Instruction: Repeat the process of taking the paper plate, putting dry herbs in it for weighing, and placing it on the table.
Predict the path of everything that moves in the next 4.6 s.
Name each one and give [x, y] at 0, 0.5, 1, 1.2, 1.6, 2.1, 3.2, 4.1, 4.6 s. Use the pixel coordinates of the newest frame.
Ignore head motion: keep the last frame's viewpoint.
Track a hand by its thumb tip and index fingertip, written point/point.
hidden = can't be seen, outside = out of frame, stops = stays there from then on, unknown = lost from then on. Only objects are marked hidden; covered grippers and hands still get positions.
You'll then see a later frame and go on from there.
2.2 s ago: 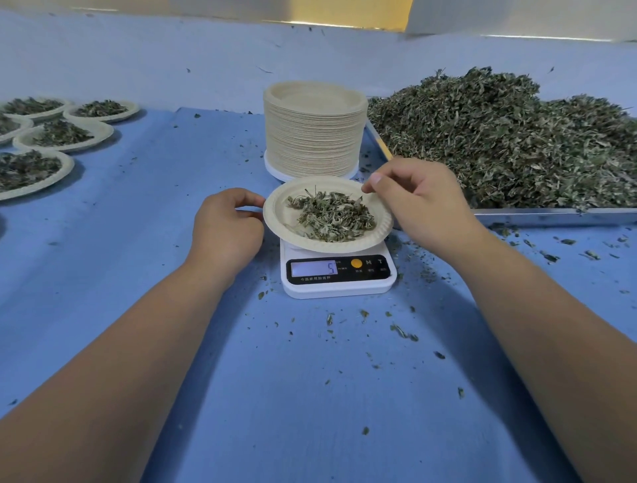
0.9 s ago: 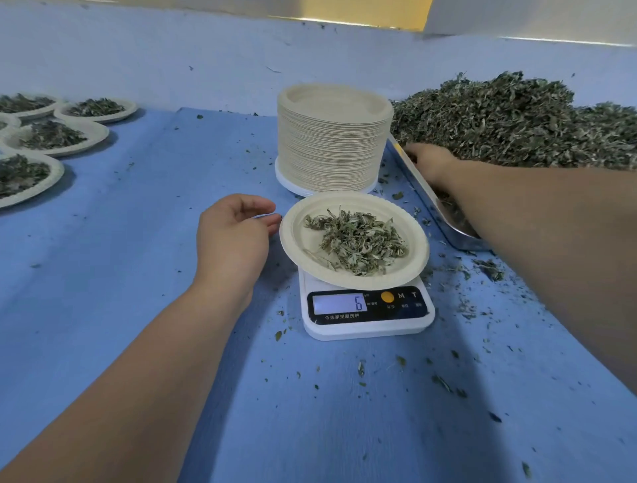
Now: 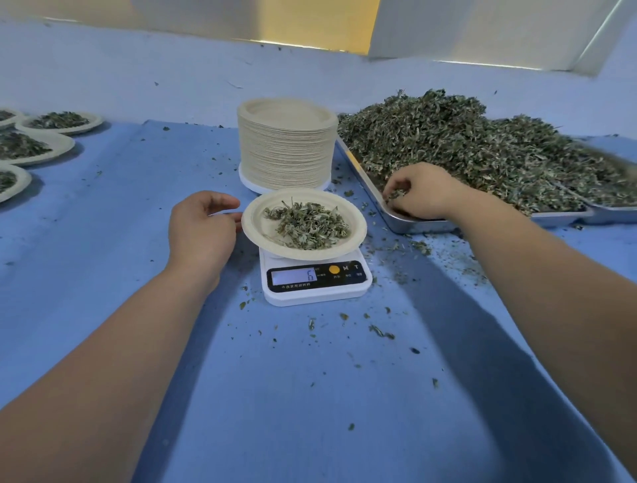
clump of dried herbs: [398, 193] [408, 176] [302, 171] [280, 196] [282, 215] hidden hidden hidden hidden
pinch of dried herbs: hidden hidden hidden hidden hidden hidden hidden [311, 177] [401, 183]
left hand: [222, 229]/[236, 206] [217, 222]/[237, 206] [234, 203]/[249, 199] [242, 202]/[256, 196] [259, 197]/[269, 196] [267, 199]/[274, 195] [256, 191]/[267, 191] stops
right hand: [391, 200]/[386, 199] [402, 173]/[397, 165] [301, 165]/[288, 152] [271, 189]/[265, 180] [265, 185]/[276, 188] [303, 174]/[307, 186] [341, 202]/[335, 192] [313, 173]/[308, 171] [397, 184]/[398, 170]

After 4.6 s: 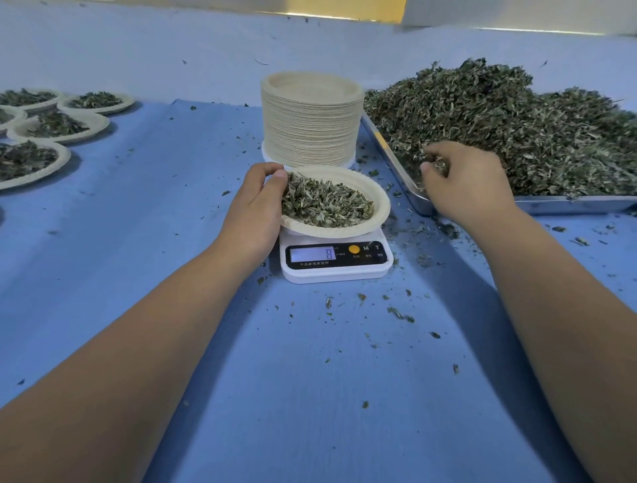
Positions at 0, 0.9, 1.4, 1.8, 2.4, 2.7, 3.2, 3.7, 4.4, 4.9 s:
beige paper plate: [328, 201] [328, 201] [328, 201] [328, 201] [328, 201] [328, 201] [328, 201] [327, 201] [234, 200] outside
pinch of dried herbs: hidden [331, 187] [348, 167] [433, 161] hidden hidden hidden hidden hidden hidden
pinch of dried herbs: hidden hidden hidden hidden [282, 186] [303, 173] [398, 141] hidden hidden hidden
left hand: [276, 172]/[286, 170] [285, 181]/[290, 165] [280, 178]/[300, 165] [283, 178]/[303, 161] [250, 169]/[267, 160] [250, 169]/[271, 163] [260, 170]/[278, 164] [267, 168]/[284, 164] [177, 195]/[184, 187] outside
right hand: [425, 162]/[427, 147] [338, 180]/[331, 181] [360, 153]/[352, 149] [437, 160]/[428, 147] [273, 184]/[281, 181] [302, 157]/[298, 163] [402, 113]/[395, 112] [408, 174]/[406, 188] [273, 210]/[278, 209] outside

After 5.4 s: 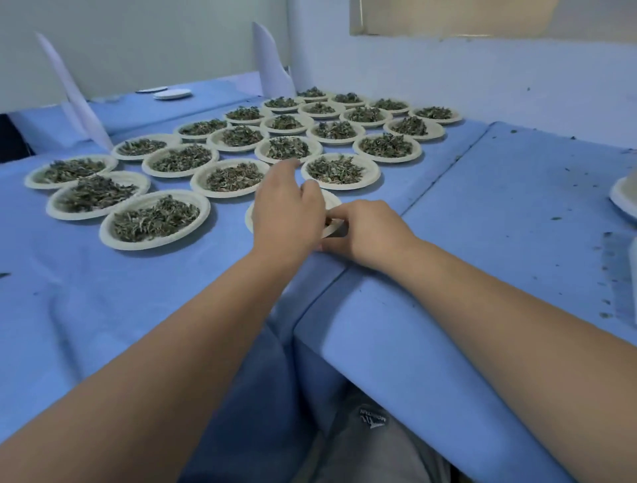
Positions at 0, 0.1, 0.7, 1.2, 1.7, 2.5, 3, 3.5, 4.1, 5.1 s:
beige paper plate: [294, 215] [295, 214] [336, 218] hidden hidden hidden hidden hidden hidden hidden
left hand: [300, 182]/[291, 160] [330, 182]/[323, 158] outside outside outside outside [625, 231]/outside [615, 216]/outside [612, 202]/[635, 211] [620, 209]/outside
right hand: [314, 246]/[319, 234] [333, 238]/[340, 237] outside outside outside outside outside outside outside outside

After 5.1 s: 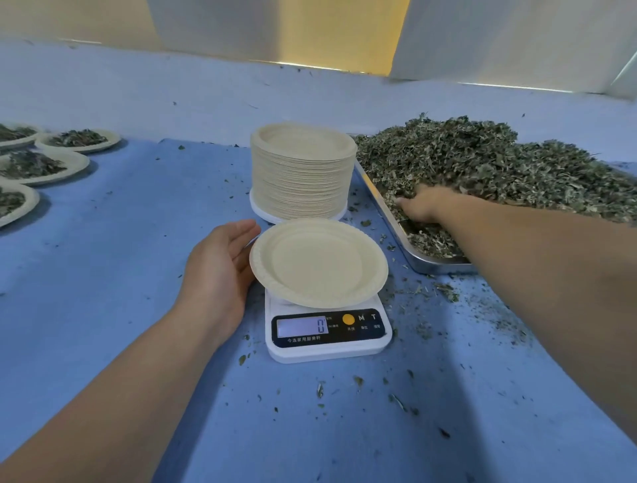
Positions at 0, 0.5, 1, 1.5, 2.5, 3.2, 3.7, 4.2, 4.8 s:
handful of dried herbs: hidden hidden hidden hidden [425, 200] [382, 148] [318, 253] stops
left hand: [234, 228]/[255, 222] [236, 229]/[253, 222] [239, 231]/[255, 224] [240, 232]/[254, 222] [243, 235]/[259, 229] [247, 238]/[263, 232] [256, 240]/[261, 231] [258, 239]/[275, 237] [248, 239]/[260, 226]
right hand: [397, 199]/[420, 186] [411, 188]/[429, 190] [426, 187]/[436, 191] [390, 193]/[407, 192] [421, 193]/[421, 190] [390, 120]/[383, 123] [303, 215]/[302, 202] [403, 227]/[422, 254] [429, 205]/[437, 230]

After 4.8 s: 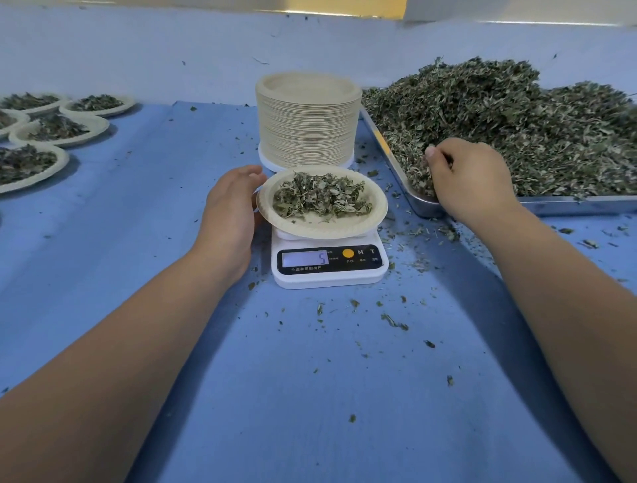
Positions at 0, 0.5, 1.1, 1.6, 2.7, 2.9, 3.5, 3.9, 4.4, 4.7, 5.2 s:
clump of dried herbs: hidden hidden [433, 145] [380, 104] [326, 202] [326, 202] hidden hidden hidden hidden hidden
pinch of dried herbs: hidden hidden hidden hidden hidden hidden hidden hidden hidden [412, 180] [377, 149]
left hand: [255, 183]/[265, 171] [245, 181]/[262, 175] [248, 181]/[264, 176] [251, 181]/[270, 177] [289, 174]/[271, 154] [308, 183]/[273, 142] [324, 203]/[296, 149] [314, 193]/[308, 155] [292, 182]/[301, 162] [285, 179]/[295, 162] [282, 179]/[294, 164]
right hand: [433, 147]/[441, 173] [428, 133]/[440, 162] [421, 137]/[434, 146] [369, 65]/[378, 78] [312, 131]/[320, 162] [341, 118]/[335, 148] [374, 155]/[372, 166] [350, 174]/[344, 178] [407, 172]/[426, 200] [420, 172]/[413, 175] [392, 143]/[385, 137]

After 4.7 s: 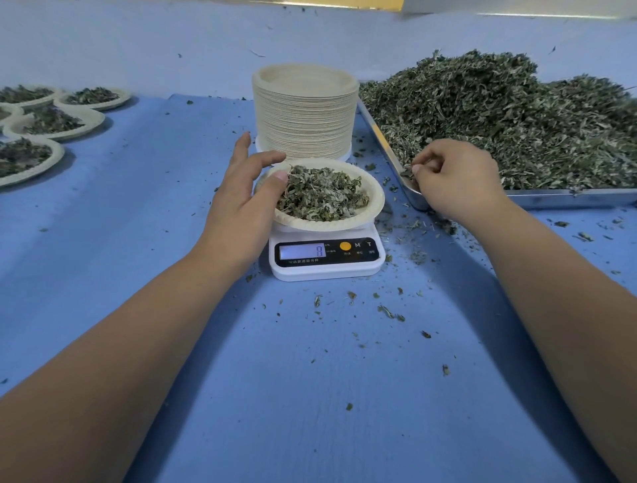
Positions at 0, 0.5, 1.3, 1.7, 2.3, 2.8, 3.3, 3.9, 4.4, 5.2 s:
beige paper plate: [322, 194] [322, 194] [323, 194] [271, 192] outside outside hidden outside hidden hidden
pinch of dried herbs: [409, 173] [374, 142] hidden hidden hidden hidden hidden hidden hidden hidden
left hand: [282, 172]/[293, 154] [279, 172]/[291, 157] [266, 164]/[271, 155] [217, 175]/[224, 174] outside unknown
right hand: [418, 165]/[410, 168] [389, 136]/[382, 129] [382, 151]/[384, 168] [313, 180]/[325, 186] [21, 310]/[72, 265] outside outside [201, 197]/[203, 176] [407, 161]/[420, 168] [408, 164]/[422, 193]

